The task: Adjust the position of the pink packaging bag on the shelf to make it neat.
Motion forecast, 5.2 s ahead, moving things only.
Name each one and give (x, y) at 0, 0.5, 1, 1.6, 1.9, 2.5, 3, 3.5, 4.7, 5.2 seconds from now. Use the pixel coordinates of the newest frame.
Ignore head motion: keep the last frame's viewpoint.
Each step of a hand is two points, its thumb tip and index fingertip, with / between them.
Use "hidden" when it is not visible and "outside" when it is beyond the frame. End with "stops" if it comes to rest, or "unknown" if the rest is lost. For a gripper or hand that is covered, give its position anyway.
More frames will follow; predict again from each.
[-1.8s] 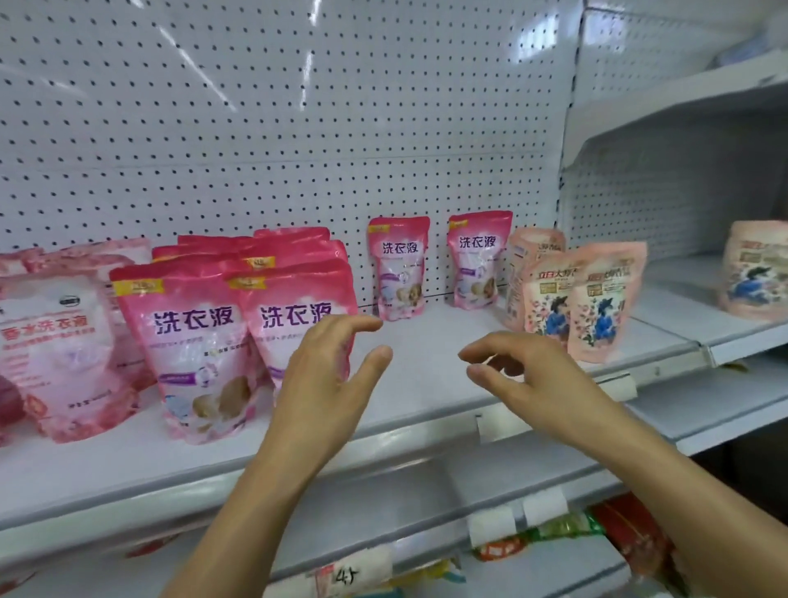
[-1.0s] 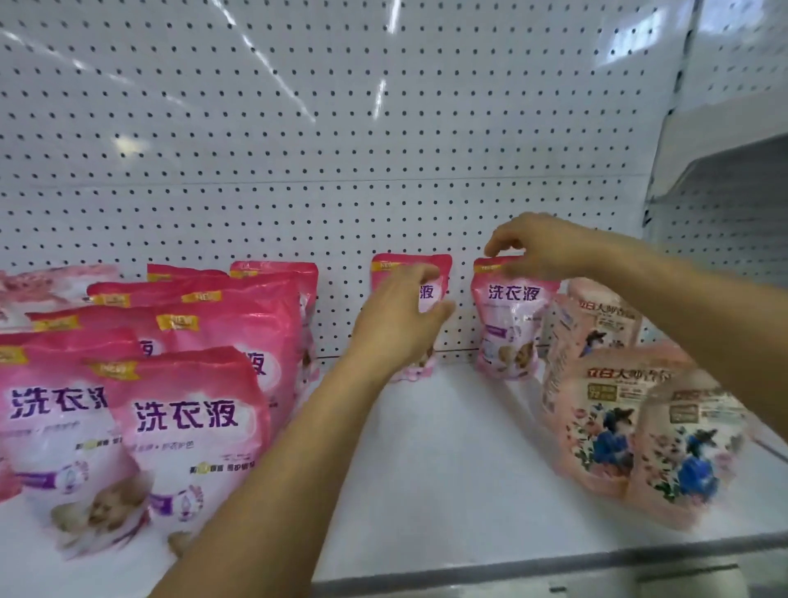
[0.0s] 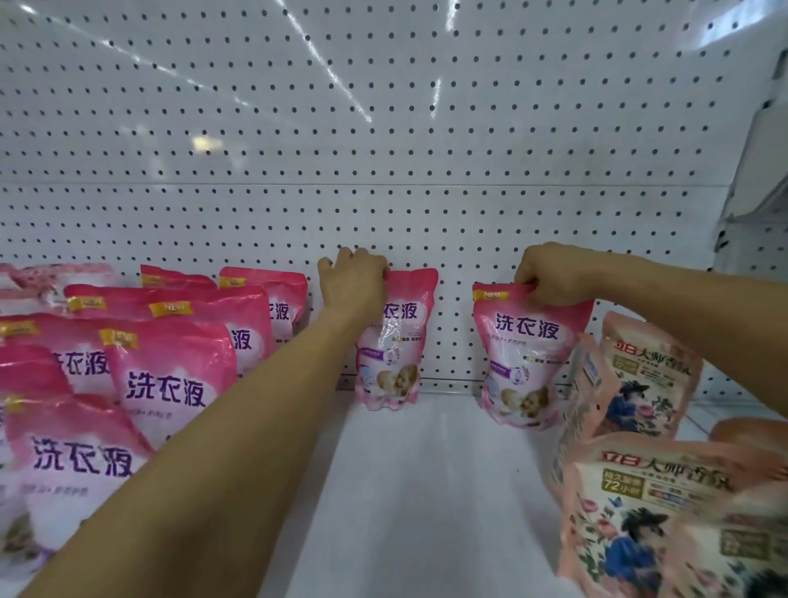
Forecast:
bright pink detergent pouch: (394, 338) (394, 338) (394, 338) (394, 338) (394, 338) (394, 338) (394, 338) (394, 338) (388, 304) (403, 414)
bright pink detergent pouch: (527, 353) (471, 380) (415, 390) (411, 389) (411, 389) (411, 389) (411, 389) (411, 389) (360, 451) (198, 463)
bright pink detergent pouch: (12, 456) (12, 456) (12, 456) (12, 456) (16, 443) (84, 415) (45, 426) stops
bright pink detergent pouch: (80, 493) (80, 493) (80, 493) (80, 493) (133, 487) (201, 431) (190, 437) stops
left hand: (375, 277)/(382, 268) (418, 387)/(419, 335) outside (47, 541)/outside (50, 554)/outside (104, 491)/(51, 415) (27, 478)/outside (378, 346)/(340, 305) (309, 369)/(325, 365) (87, 334)/(109, 337)
right hand: (539, 296)/(546, 303) (472, 320)/(492, 314) (414, 326)/(411, 328) (225, 413)/(264, 354) outside/(153, 507) (130, 535)/(209, 452) (134, 512)/(221, 420) (440, 292)/(440, 274) (413, 298)/(421, 310) (393, 303)/(409, 323)

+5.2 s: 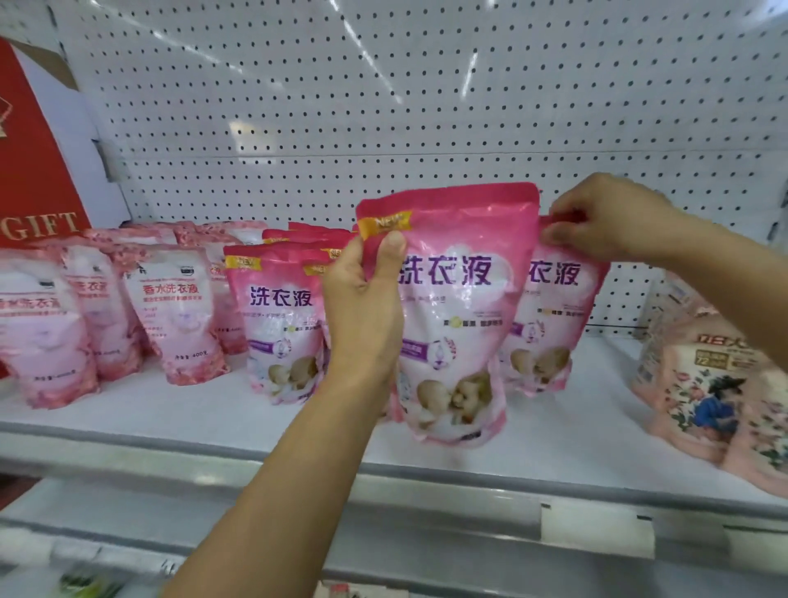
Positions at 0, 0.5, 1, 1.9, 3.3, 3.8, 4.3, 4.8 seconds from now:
bright pink detergent pouch: (550, 308) (387, 338) (332, 367) (361, 359) stops
bright pink detergent pouch: (452, 314) (287, 334) (255, 352) (281, 341) hidden (329, 363) hidden hidden
peach floral detergent pouch: (704, 392) (704, 392) (704, 392) (704, 392) (703, 385) (552, 344) (484, 298) (477, 294)
peach floral detergent pouch: (766, 425) (766, 425) (766, 425) (766, 425) (766, 425) outside (588, 267) (549, 291)
left hand: (399, 230)/(411, 233) (248, 258)/(258, 262) (230, 312)/(202, 287) (300, 408)/(266, 341) (707, 347)/(692, 329) (535, 288)/(544, 305) (470, 261)/(479, 271) (459, 262)/(468, 266)
right hand: (544, 231)/(559, 244) (417, 251)/(432, 266) (362, 293)/(372, 268) (329, 423)/(390, 364) outside outside (589, 229)/(595, 233) (553, 261)/(551, 267)

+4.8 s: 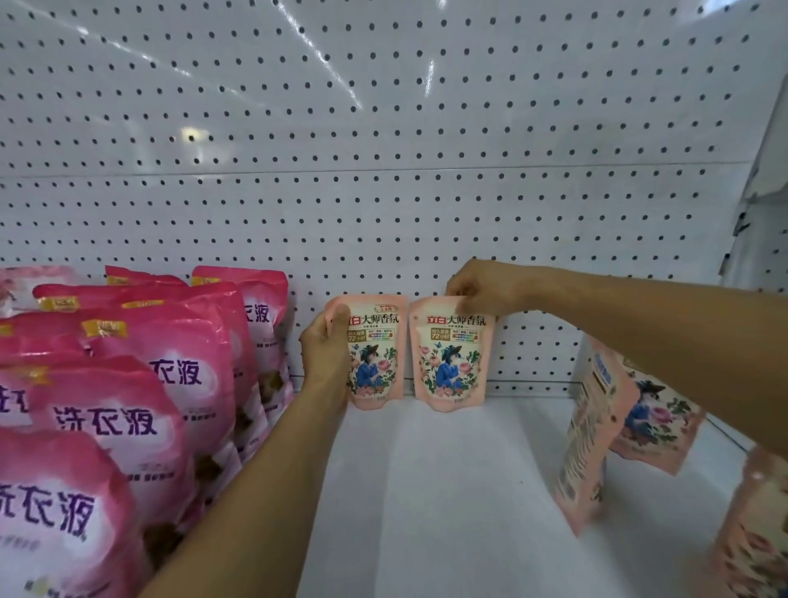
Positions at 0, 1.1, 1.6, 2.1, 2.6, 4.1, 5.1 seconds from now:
peach floral detergent pouch: (371, 351) (366, 306) stops
peach floral detergent pouch: (451, 353) (498, 374) stops
peach floral detergent pouch: (593, 434) (492, 422) (368, 379) (369, 374) (363, 367) hidden (362, 332)
peach floral detergent pouch: (761, 530) outside (677, 491) (501, 409) (451, 378) (460, 367) (460, 367)
peach floral detergent pouch: (653, 413) (653, 413) (653, 413) (653, 413) (653, 413) outside (354, 443)
peach floral detergent pouch: hidden hidden hidden hidden hidden outside (540, 468)
left hand: (344, 310)/(357, 315) (469, 375)/(476, 372) (348, 363)/(354, 360) (383, 424)/(357, 387) (365, 404)/(323, 366) outside (351, 478)/(349, 444)
right hand: (458, 310)/(455, 317) outside (659, 510)/(637, 446) (495, 464)/(492, 432) (456, 435)/(470, 388) outside (549, 524)/(537, 488)

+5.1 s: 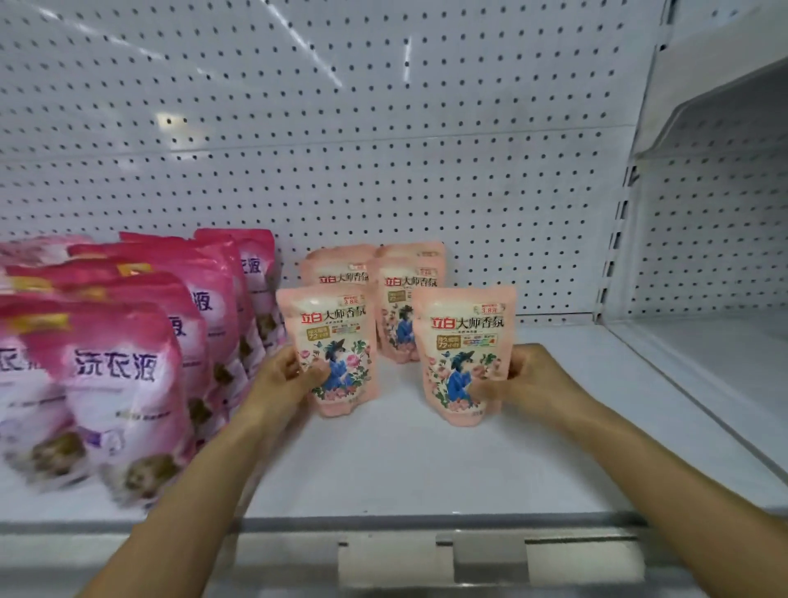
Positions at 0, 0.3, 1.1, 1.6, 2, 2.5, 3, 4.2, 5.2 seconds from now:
peach floral detergent pouch: (331, 349) (333, 338) (328, 334) (328, 334) (328, 334) (328, 334) (332, 334) (338, 332) (340, 323)
peach floral detergent pouch: (464, 354) (425, 339) (408, 268) stops
peach floral detergent pouch: outside outside outside outside outside (473, 389) (415, 361) (419, 332) (412, 321)
left hand: (330, 374)/(328, 353) (331, 375)/(324, 348) (561, 392)/(544, 343) (687, 441)/(680, 413) (555, 429)/(555, 406) (358, 398)/(332, 357) (343, 370)/(308, 332) (334, 359)/(322, 335) (340, 359)/(340, 338)
right hand: (471, 391)/(464, 369) (425, 377)/(426, 354) (781, 395)/outside outside outside (463, 414)/(459, 390) (415, 392)/(415, 371) (418, 362)/(424, 336) (401, 358)/(432, 331)

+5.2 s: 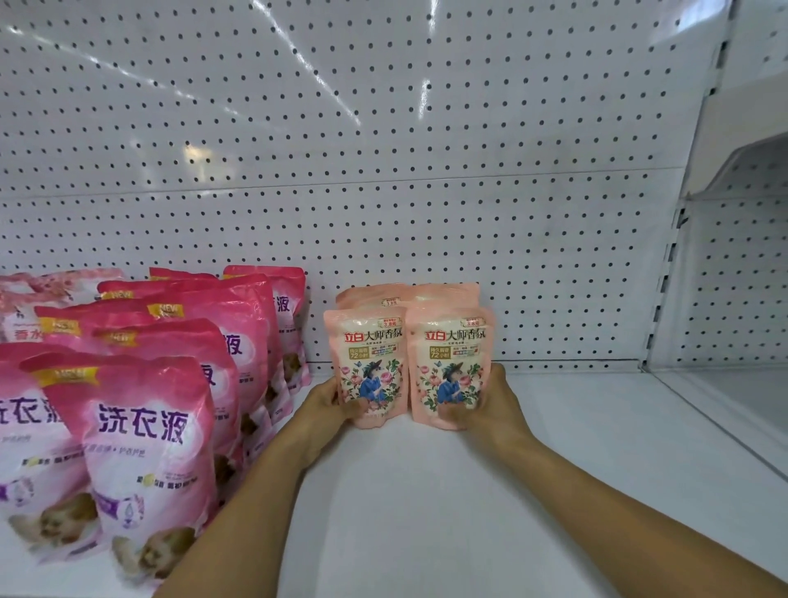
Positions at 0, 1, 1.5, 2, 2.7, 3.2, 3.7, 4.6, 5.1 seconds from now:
peach floral detergent pouch: (373, 302) (373, 302) (373, 302) (362, 306) (355, 310) (353, 309) (366, 305) (366, 305) hidden
peach floral detergent pouch: (369, 366) (371, 373) (371, 373) (372, 372) (364, 375) (363, 379) (363, 374) (363, 370) (353, 389)
left hand: (370, 407)/(370, 383) (359, 391)/(366, 372) (356, 389)/(352, 367) (353, 381)/(346, 370) (342, 381)/(347, 366) (353, 382)/(348, 366) (368, 421)/(347, 371) (356, 420)/(345, 389) (315, 549)/(309, 486)
right hand: (436, 409)/(469, 378) (442, 397)/(475, 372) (376, 296)/(371, 277) (358, 305)/(360, 301) (341, 282)/(344, 283) (356, 314)/(362, 317) (447, 318)/(508, 269) (451, 416)/(470, 394) (396, 489)/(406, 445)

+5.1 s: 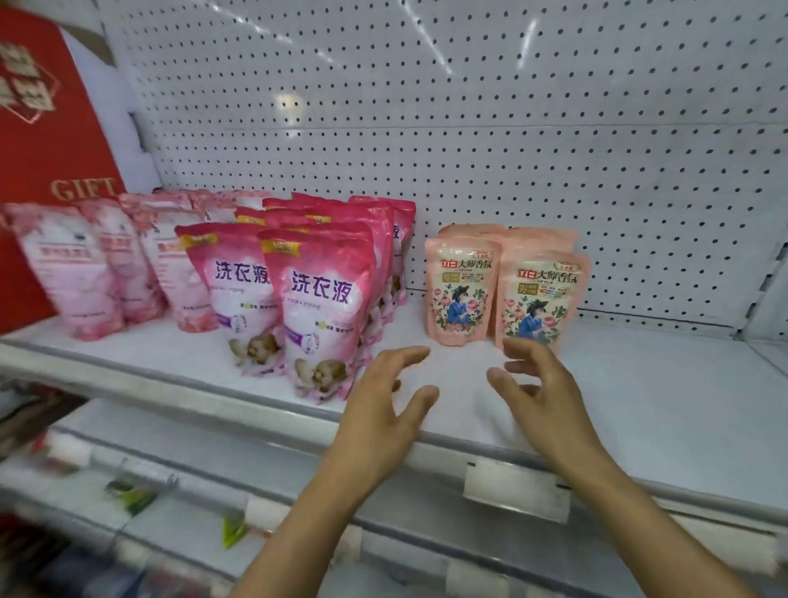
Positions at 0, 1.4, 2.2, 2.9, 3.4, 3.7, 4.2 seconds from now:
bright pink detergent pouch: (241, 300) (260, 303) (263, 308) (263, 308) (263, 308) (262, 306) (243, 299)
bright pink detergent pouch: hidden (227, 220) (227, 220) (216, 244) (152, 253) stops
bright pink detergent pouch: hidden (285, 218) (285, 218) (304, 231) (294, 237) hidden hidden
left hand: (433, 385)/(431, 346) (265, 364)/(235, 279) (236, 214)/(250, 207) (230, 217)/(237, 226) (164, 204)/(223, 214) (231, 347)/(244, 281) (236, 353)/(241, 273)
right hand: (489, 368)/(501, 339) (275, 374)/(360, 296) (323, 211)/(336, 200) (356, 217)/(343, 223) (317, 194)/(340, 215) (210, 235)/(253, 191) (232, 224)/(237, 231)

